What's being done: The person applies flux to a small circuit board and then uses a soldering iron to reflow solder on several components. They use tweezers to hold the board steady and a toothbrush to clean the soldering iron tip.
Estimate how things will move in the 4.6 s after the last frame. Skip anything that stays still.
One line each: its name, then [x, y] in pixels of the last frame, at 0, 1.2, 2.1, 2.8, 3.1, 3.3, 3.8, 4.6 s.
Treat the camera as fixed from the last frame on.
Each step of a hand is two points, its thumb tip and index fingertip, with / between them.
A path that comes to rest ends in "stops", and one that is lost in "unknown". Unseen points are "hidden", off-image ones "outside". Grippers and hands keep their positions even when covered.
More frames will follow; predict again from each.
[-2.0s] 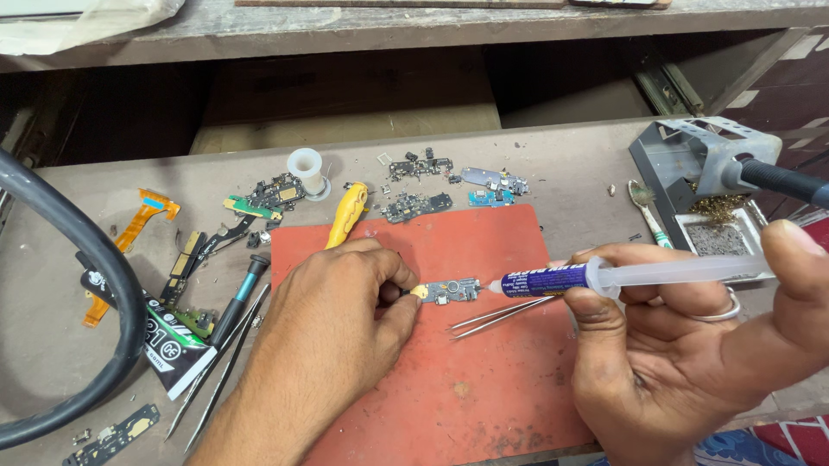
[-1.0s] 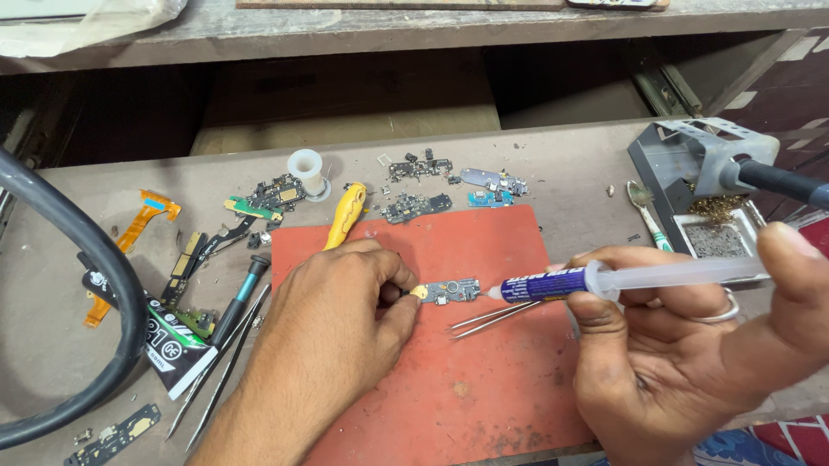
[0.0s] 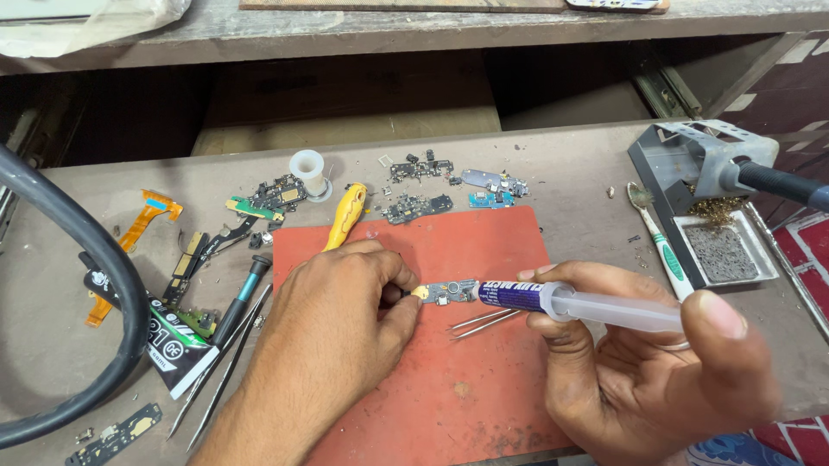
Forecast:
flux syringe with purple label: [552, 300] [552, 311] [555, 311] [591, 271] [587, 276] [598, 278] [617, 270] [595, 202]
left hand: [411, 302]/[404, 290] [411, 303]/[404, 293] [411, 303]/[404, 291] [413, 304]/[405, 292] [411, 304]/[404, 292] [411, 303]/[407, 293] [413, 302]/[405, 287] [499, 229]/[500, 176]
right hand: [562, 320]/[680, 308] [558, 315]/[691, 346] [570, 330]/[691, 360] [591, 288]/[759, 266] [583, 291]/[744, 263] [592, 296]/[768, 282] [607, 293]/[772, 290] [601, 203]/[719, 158]

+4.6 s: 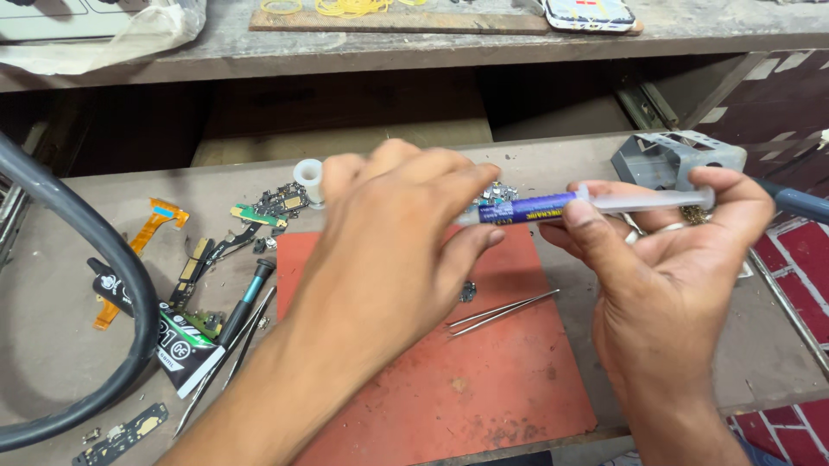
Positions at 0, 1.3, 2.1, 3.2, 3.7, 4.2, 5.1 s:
flux syringe with purple label: [575, 205] [461, 214] stops
blue-grey soldering iron: [800, 203] outside outside outside outside outside outside
left hand: [491, 230]/[492, 182] [704, 184]/[724, 164] [704, 170]/[704, 161] [693, 175]/[688, 169] stops
right hand: [584, 207]/[687, 168] [779, 220]/[792, 201] outside/[827, 269] [782, 245]/[766, 234] [765, 250]/[747, 247] [786, 250]/[761, 240] outside/[825, 271]

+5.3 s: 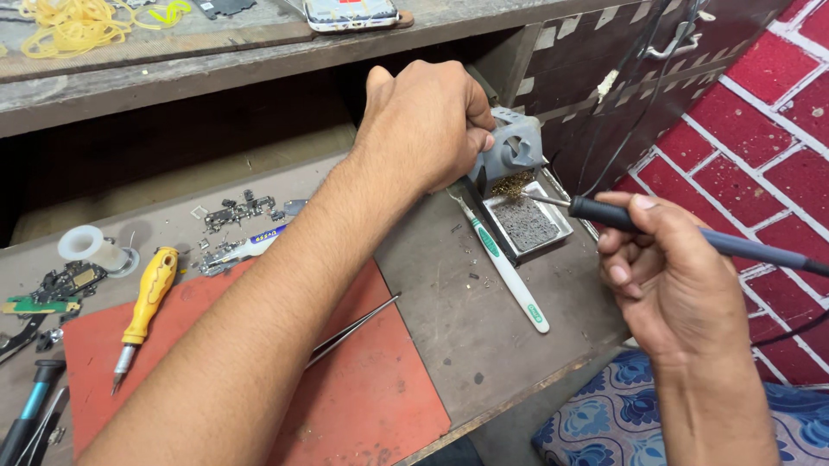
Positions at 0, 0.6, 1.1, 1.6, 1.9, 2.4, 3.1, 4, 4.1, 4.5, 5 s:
blue-grey soldering iron: [684, 234] [603, 213] [601, 215] [589, 218] [600, 212] [597, 219] [598, 215] [664, 259] [615, 249] [436, 269] [306, 228]
left hand: [487, 143]/[485, 141] [488, 144]/[482, 143] [484, 142]/[481, 142] [484, 135]/[482, 137] [484, 138]/[483, 136] [483, 138]/[481, 140] [482, 139]/[481, 142] [360, 104]/[372, 82] [306, 133]/[323, 110] [89, 251]/[97, 207] [49, 275]/[49, 232]
right hand: [644, 204]/[609, 203] [545, 203]/[545, 176] [545, 192]/[545, 172] [537, 194]/[539, 178] [545, 188]/[544, 171] [542, 199]/[541, 185] [547, 194]/[547, 178] [634, 225]/[587, 214] [570, 241]/[544, 205] [375, 273]/[359, 242] [238, 250]/[233, 237]

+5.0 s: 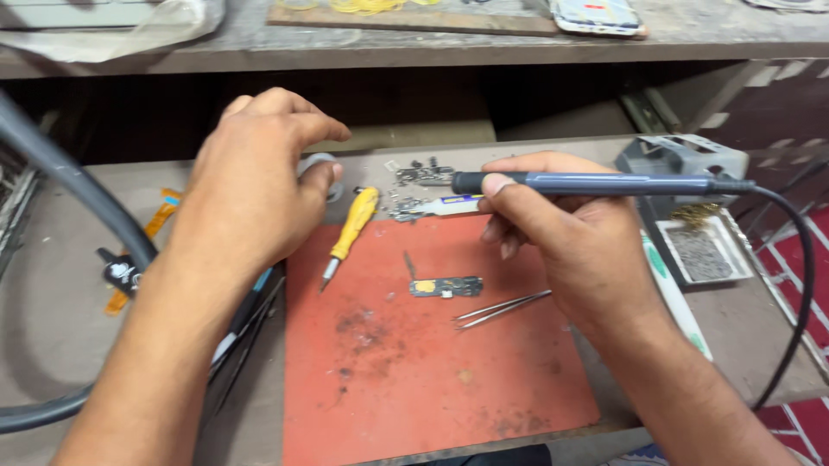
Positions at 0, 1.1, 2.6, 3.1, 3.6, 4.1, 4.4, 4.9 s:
blue-grey soldering iron: [570, 184] [682, 232] [665, 238] [701, 235] [719, 235] [723, 235] [723, 236] [693, 236]
white plastic solder wire spool: [321, 175] [468, 192] [479, 187] [484, 208] [493, 205] stops
silver metal tweezers: [505, 307] [505, 307] [505, 307] [505, 307] [505, 307] [538, 288] [447, 209] [400, 240]
left hand: [332, 167]/[340, 133] [471, 219]/[505, 161] [467, 209]/[493, 149] [489, 213]/[494, 187] [482, 218]/[507, 173] [523, 289]/[524, 282] [465, 227]/[454, 209] [431, 252]/[430, 245]
right hand: [499, 187]/[489, 176] [641, 216]/[619, 215] [628, 225]/[602, 219] [660, 212]/[635, 203] [680, 208]/[651, 197] [683, 209]/[656, 196] [687, 210]/[659, 195] [654, 224]/[625, 207]

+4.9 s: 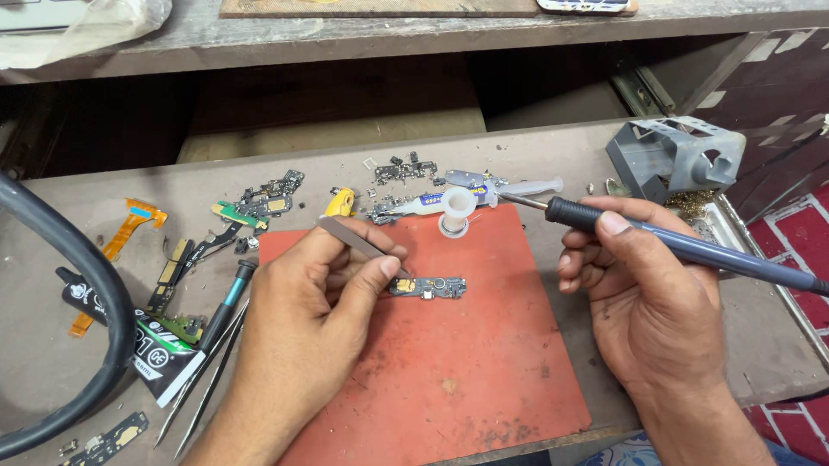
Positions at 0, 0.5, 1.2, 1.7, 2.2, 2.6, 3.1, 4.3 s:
blue-grey soldering iron: [658, 237] [656, 239] [651, 241] [650, 241] [635, 272] [629, 290] [623, 295] [582, 341]
silver metal tweezers: [367, 247] [368, 252] [391, 239] [393, 242] [384, 244] stops
left hand: [388, 262]/[388, 255] [387, 267]/[385, 250] [416, 266]/[408, 248] [411, 264]/[403, 249] [404, 266]/[397, 252] stops
right hand: [618, 225]/[590, 208] [613, 223]/[586, 208] [612, 226]/[584, 209] [610, 228]/[583, 211] [573, 265]/[560, 241] [551, 296]/[542, 273] [546, 290]/[538, 264] [499, 332]/[497, 304]

